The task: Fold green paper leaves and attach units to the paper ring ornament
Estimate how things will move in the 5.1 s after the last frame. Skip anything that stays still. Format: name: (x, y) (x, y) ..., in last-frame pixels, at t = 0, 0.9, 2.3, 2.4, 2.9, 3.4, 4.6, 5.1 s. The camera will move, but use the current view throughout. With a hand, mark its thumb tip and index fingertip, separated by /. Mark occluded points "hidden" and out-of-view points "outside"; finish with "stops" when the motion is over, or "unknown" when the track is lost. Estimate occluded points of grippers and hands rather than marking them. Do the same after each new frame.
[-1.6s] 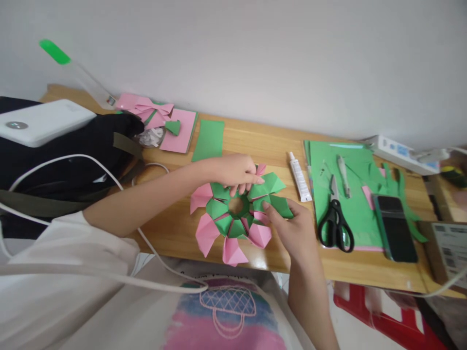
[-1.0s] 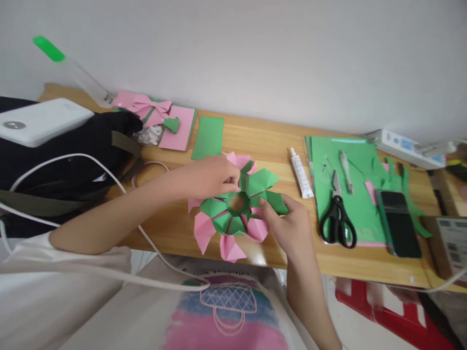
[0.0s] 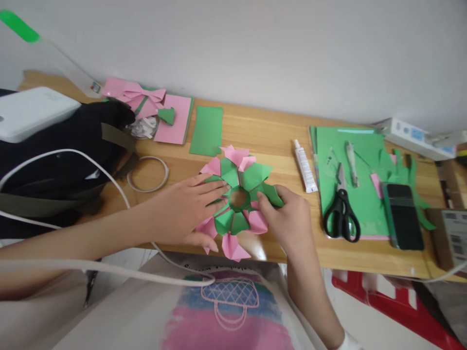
pink and green paper ring ornament: (238, 199) (241, 200) (228, 200) (233, 205) (249, 225) (309, 97) (267, 160) (266, 162)
left hand: (218, 249)/(227, 207) (251, 243)/(239, 232) (222, 223)/(236, 217) (223, 224)/(239, 216) (239, 232)/(241, 230) (309, 34)/(305, 43) (238, 180)/(254, 158) (252, 180)/(254, 173)
right hand: (259, 193)/(266, 206) (288, 198)/(282, 208) (242, 289)/(238, 275) (264, 288)/(272, 270) (273, 253)/(275, 235) unknown

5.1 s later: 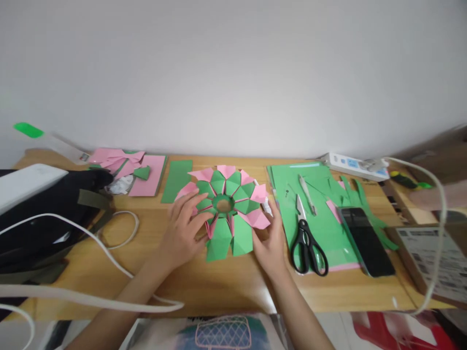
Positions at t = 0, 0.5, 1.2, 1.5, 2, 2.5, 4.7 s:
pink and green paper ring ornament: (223, 206) (217, 210) (219, 207) (219, 206) (216, 205) (217, 206) (211, 205)
left hand: (212, 224)/(213, 218) (210, 233)/(210, 222) (207, 229)/(211, 224) (208, 231)/(212, 226) (209, 234)/(214, 229) (210, 235)/(214, 225) (177, 192)/(188, 195)

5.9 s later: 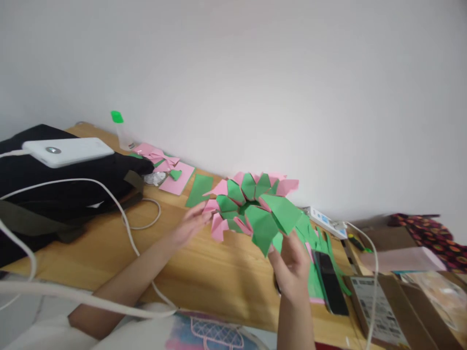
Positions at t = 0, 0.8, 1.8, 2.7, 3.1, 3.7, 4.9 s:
left hand: (212, 212)/(220, 203) (223, 218)/(219, 217) (222, 218)/(218, 219) (245, 222)/(249, 220) (247, 218)/(250, 217) (248, 223)/(250, 219) (248, 247)/(264, 221)
right hand: (264, 241)/(268, 226) (269, 219)/(260, 222) (255, 220)/(254, 216) (251, 222)/(244, 228) (251, 222)/(246, 228) (250, 224)/(247, 233) (255, 225)/(259, 217)

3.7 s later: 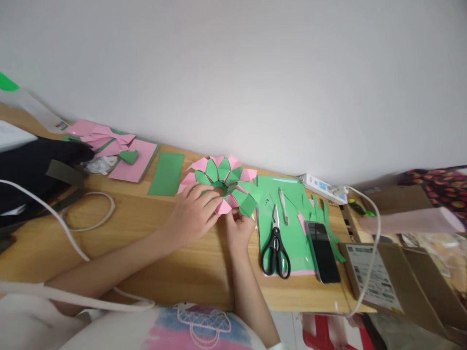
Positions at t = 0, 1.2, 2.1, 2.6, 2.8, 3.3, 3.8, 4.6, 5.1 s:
pink and green paper ring ornament: (220, 189) (217, 184) (221, 183) (219, 183) (219, 183) (217, 182) (219, 181) (218, 183) (199, 189)
left hand: (220, 207)/(223, 201) (217, 238)/(238, 203) (209, 210)/(227, 195) (213, 211)/(227, 196) (214, 207)/(227, 197) (209, 194)/(223, 193) (211, 191)/(215, 193) (210, 189)/(215, 191) (191, 178)/(192, 182)
right hand: (227, 206)/(226, 215) (234, 206)/(239, 196) (234, 207)/(245, 190) (229, 209)/(235, 189) (229, 209)/(235, 189) (229, 209)/(234, 189) (227, 208)/(231, 189) (235, 196)/(226, 183) (229, 184)/(210, 160)

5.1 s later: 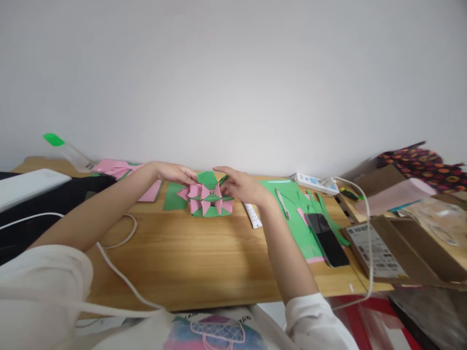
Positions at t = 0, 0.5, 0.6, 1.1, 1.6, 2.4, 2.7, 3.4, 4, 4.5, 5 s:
pink and green paper ring ornament: (207, 194) (210, 191) (208, 193) (214, 193) (215, 192) (223, 197) (220, 200) (220, 190) stops
rectangular green paper sheet: (174, 195) (174, 195) (174, 195) (174, 195) (174, 195) (174, 195) (174, 195) (174, 187) (176, 221) (189, 263) (188, 248)
right hand: (230, 186)/(212, 170) (227, 182)/(221, 178) (225, 181)/(225, 183) (233, 183)/(231, 186) (239, 185)/(231, 187) (263, 226)/(264, 211) (230, 229)/(233, 221) (224, 223)/(226, 220) (188, 219)/(189, 227) (200, 244)/(187, 240) (233, 217)/(231, 213)

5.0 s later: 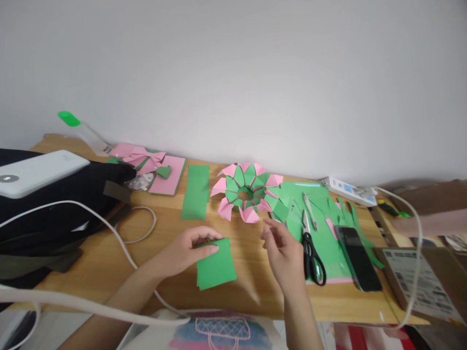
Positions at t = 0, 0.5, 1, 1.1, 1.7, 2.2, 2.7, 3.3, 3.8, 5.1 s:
rectangular green paper sheet: (216, 263) (225, 274) (241, 267) (240, 267) (240, 268) (239, 267) (239, 267) stops
left hand: (220, 249)/(222, 242) (229, 260)/(241, 223) (244, 261)/(249, 218) (243, 261)/(248, 219) (240, 260)/(249, 220) (240, 259)/(247, 220) (239, 258)/(245, 219) (237, 257)/(242, 218) stops
right hand: (263, 229)/(258, 221) (261, 225)/(267, 205) (263, 229)/(266, 208) (262, 229)/(262, 212) (260, 231)/(255, 220) (270, 226)/(270, 213) (269, 226)/(268, 213) (276, 225)/(274, 215) (274, 224)/(271, 213) (269, 229)/(264, 215)

